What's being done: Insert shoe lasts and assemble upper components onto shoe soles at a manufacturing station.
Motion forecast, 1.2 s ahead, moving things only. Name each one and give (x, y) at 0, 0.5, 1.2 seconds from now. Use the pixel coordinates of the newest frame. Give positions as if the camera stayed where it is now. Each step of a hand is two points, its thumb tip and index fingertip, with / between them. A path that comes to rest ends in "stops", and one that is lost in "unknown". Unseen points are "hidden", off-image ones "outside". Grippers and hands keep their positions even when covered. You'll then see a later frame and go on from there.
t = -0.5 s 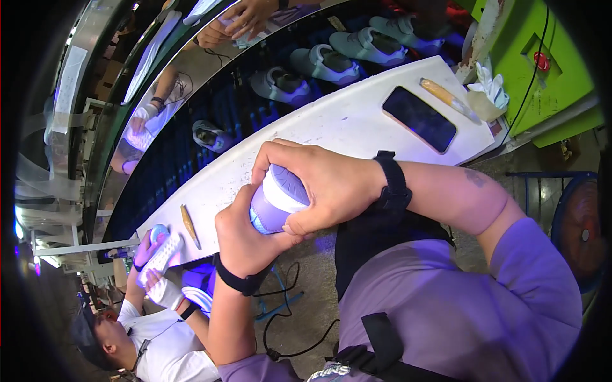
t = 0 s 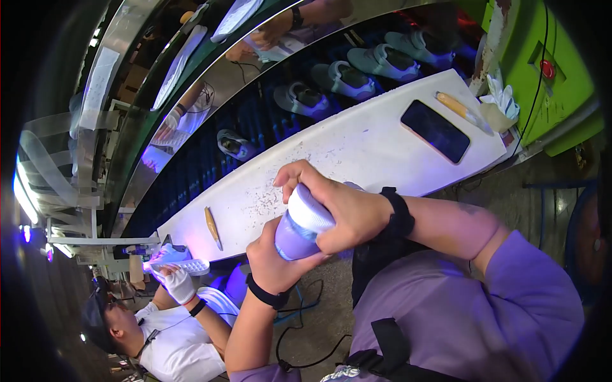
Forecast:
light blue and purple sneaker with white sole: (304, 223) (360, 215) (325, 218)
left hand: (325, 250)/(288, 216) (374, 260)/(328, 204) (281, 229)/(274, 206)
right hand: (321, 239)/(283, 179) (379, 254)/(329, 170) (373, 226)/(351, 177)

